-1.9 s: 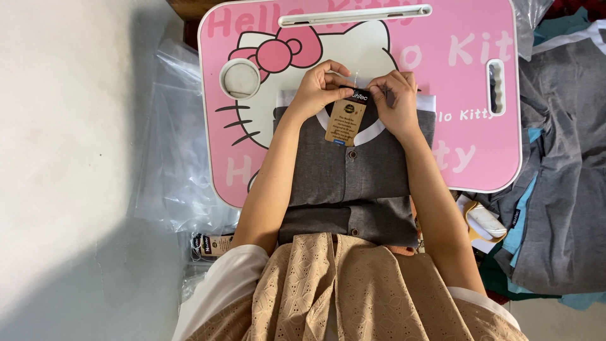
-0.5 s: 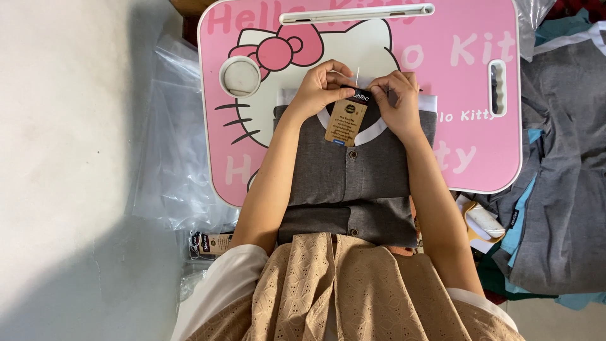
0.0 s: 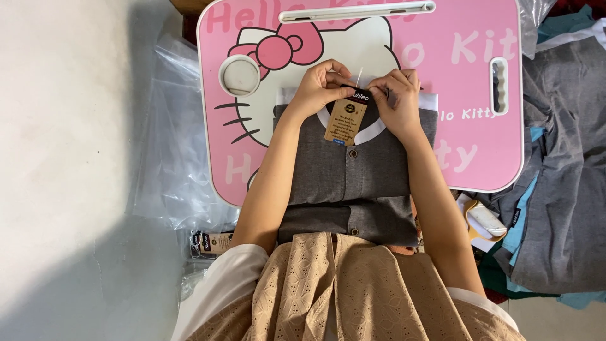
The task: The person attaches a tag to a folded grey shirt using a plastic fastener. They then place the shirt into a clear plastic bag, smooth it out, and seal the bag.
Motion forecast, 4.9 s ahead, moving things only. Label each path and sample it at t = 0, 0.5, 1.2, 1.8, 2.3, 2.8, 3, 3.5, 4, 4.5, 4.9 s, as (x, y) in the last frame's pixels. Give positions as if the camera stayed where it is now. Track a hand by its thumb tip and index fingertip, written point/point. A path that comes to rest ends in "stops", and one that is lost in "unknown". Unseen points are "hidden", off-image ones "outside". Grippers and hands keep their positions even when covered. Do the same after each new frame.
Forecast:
thin plastic tag fastener: (359, 79) (359, 78) (360, 80) (362, 85) (361, 84) (361, 85) (358, 84) (352, 83) (346, 82) (343, 76) (339, 79)
left hand: (353, 95)/(349, 77) (354, 95)/(348, 77) (355, 96)/(351, 79) (358, 94)/(359, 87) (355, 89)/(356, 90) (354, 89)/(355, 88) (353, 87)/(349, 86) (350, 81)/(347, 82) (345, 80)/(347, 78) (345, 76)/(343, 74) (344, 83)/(344, 78)
right hand: (372, 91)/(370, 89) (373, 90)/(371, 88) (373, 92)/(369, 91) (374, 93)/(369, 90) (372, 89)/(366, 88) (373, 88)/(364, 87) (380, 88)/(367, 84) (404, 81)/(396, 74) (377, 91)/(381, 86) (391, 84)/(392, 80) (396, 86)/(394, 89)

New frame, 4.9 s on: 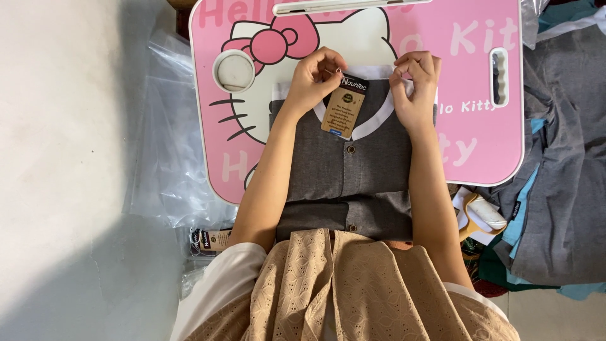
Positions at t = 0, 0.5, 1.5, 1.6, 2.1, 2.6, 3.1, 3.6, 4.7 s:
thin plastic tag fastener: (336, 72) (356, 81) (359, 95) (359, 95) (350, 99) (352, 96) (354, 89) stops
left hand: (342, 76)/(342, 71) (344, 85)/(347, 74) (357, 100)/(360, 78) (356, 100)/(359, 77) (346, 101)/(357, 85) (351, 92)/(353, 91) (348, 86)/(353, 80) (351, 96)/(352, 85) (351, 91)/(351, 87)
right hand: (396, 79)/(393, 82) (385, 86)/(394, 94) (358, 96)/(359, 88) (361, 94)/(359, 90) (357, 101)/(354, 93) (361, 96)/(357, 94) (363, 93)/(360, 87) (362, 92)/(359, 89) (364, 90)/(361, 85)

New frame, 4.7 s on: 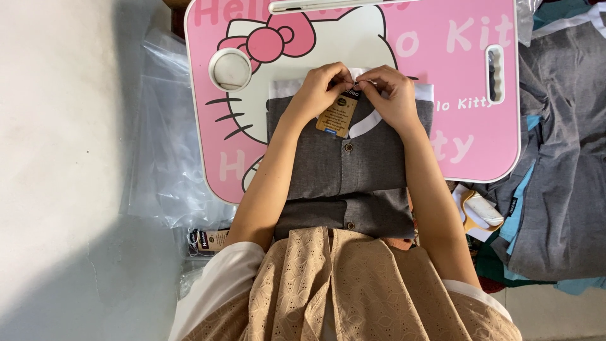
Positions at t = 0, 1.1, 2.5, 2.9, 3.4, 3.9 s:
left hand: (349, 88)/(349, 84) (351, 92)/(350, 90) (348, 86)/(350, 83) (351, 82)/(354, 81) (347, 80)/(349, 78) (339, 79)/(350, 43)
right hand: (362, 86)/(360, 81) (361, 84)/(360, 80) (361, 96)/(362, 83) (358, 89)/(355, 86) (357, 83)/(355, 81) (369, 77)/(358, 45)

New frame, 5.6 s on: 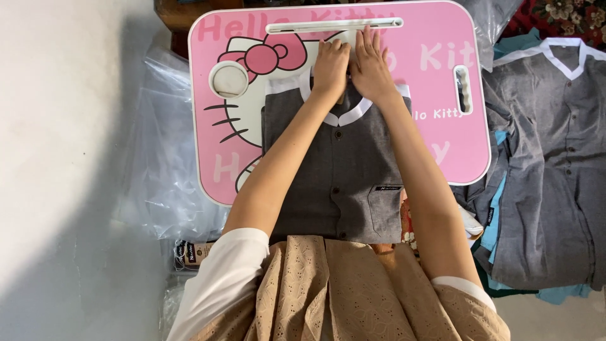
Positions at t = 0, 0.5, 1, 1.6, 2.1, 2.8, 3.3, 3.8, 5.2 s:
folded grey shirt with white collar: (335, 160) (335, 157) (337, 157) (337, 157) (336, 157) (335, 156) (339, 155) (341, 121) (343, 119)
brown cardboard hang tag: (341, 95) (343, 85) (344, 87) (343, 87) (344, 82) (343, 95) (342, 104) (344, 58) (339, 62)
left hand: (344, 59)/(346, 52) (343, 58)/(350, 52) (345, 59)/(351, 49) (345, 61)/(351, 47) (346, 57)/(353, 49) (340, 66)/(348, 59) (343, 77)/(347, 74) (342, 32)/(343, 21) (345, 28)/(351, 12)
right hand: (352, 59)/(360, 32) (436, 19)/(386, 6) (410, 28)/(366, 38) (400, 30)/(357, 42) (365, 86)/(349, 107) (371, 63)/(372, 52) (371, 72)/(377, 75) (374, 31)/(379, 9) (356, 22)/(353, 16)

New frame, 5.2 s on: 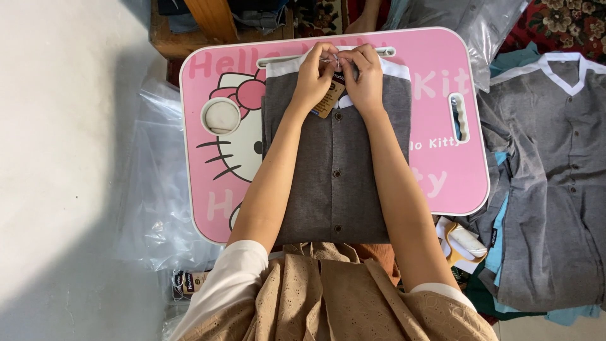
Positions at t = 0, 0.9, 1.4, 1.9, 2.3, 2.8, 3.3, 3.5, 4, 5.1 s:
left hand: (333, 66)/(337, 52) (336, 71)/(341, 62) stops
right hand: (343, 61)/(339, 56) (345, 58)/(343, 54) (343, 66)/(342, 59) (342, 68)/(339, 64) (342, 75)/(339, 69) (340, 70)/(339, 65) (348, 60)/(348, 58) (350, 60)/(348, 59) (340, 67)/(341, 65) (343, 76)/(342, 73)

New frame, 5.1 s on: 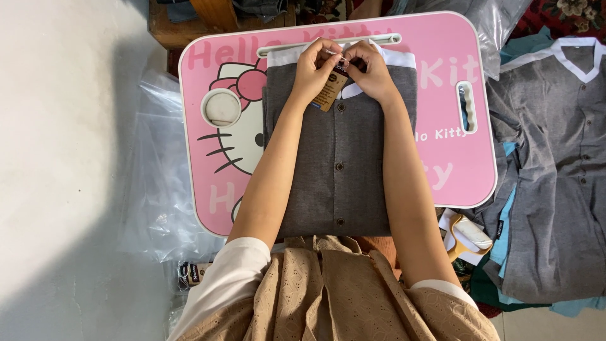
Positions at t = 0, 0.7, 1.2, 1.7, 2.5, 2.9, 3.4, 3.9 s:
folded grey shirt with white collar: (338, 144) (338, 145) (338, 144) (338, 139) (336, 145) (335, 156) (333, 187) (334, 192)
thin plastic tag fastener: (338, 56) (339, 53) (338, 54) (337, 48) (340, 63) (340, 75) (341, 121) (339, 133)
left hand: (341, 58)/(341, 52) (338, 56)/(338, 49) (337, 57)/(337, 48) (337, 50)/(341, 48) (337, 75)/(337, 66) (337, 90)/(337, 81) (335, 132)/(337, 132) (333, 144)/(334, 137)
right hand: (346, 66)/(345, 63) (347, 54)/(344, 52) (344, 59)/(345, 56) (341, 55)/(340, 52) (348, 82)/(341, 79) (347, 93)/(344, 86) (345, 139)/(341, 140) (345, 148)/(341, 144)

